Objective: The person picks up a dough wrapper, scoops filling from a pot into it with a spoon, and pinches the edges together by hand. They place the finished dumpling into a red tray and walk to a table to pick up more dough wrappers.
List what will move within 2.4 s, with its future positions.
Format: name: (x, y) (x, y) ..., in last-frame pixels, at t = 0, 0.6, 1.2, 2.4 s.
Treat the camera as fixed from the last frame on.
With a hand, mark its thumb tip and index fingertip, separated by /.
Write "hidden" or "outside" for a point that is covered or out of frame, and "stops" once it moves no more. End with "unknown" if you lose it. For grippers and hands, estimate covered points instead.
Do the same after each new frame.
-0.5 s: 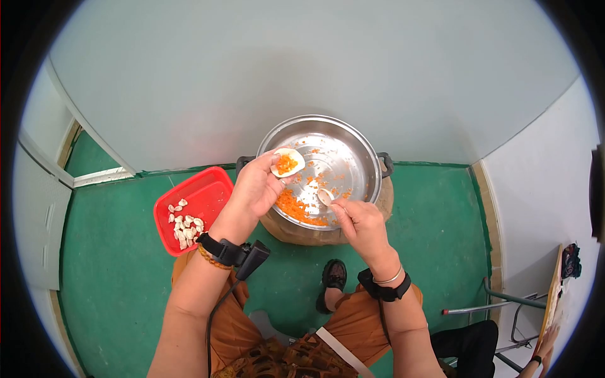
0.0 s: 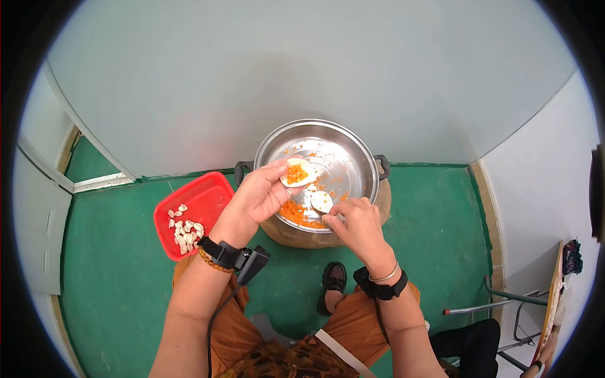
round dough wrapper with carrot filling: (299, 173) (313, 187) (315, 190) (316, 201)
left hand: (287, 165)/(302, 158) (308, 187)/(320, 175) (309, 183)/(323, 179) (317, 192)/(329, 190)
right hand: (330, 219)/(337, 217) (319, 206)/(328, 174) (320, 209)/(322, 186) (327, 207)/(325, 188)

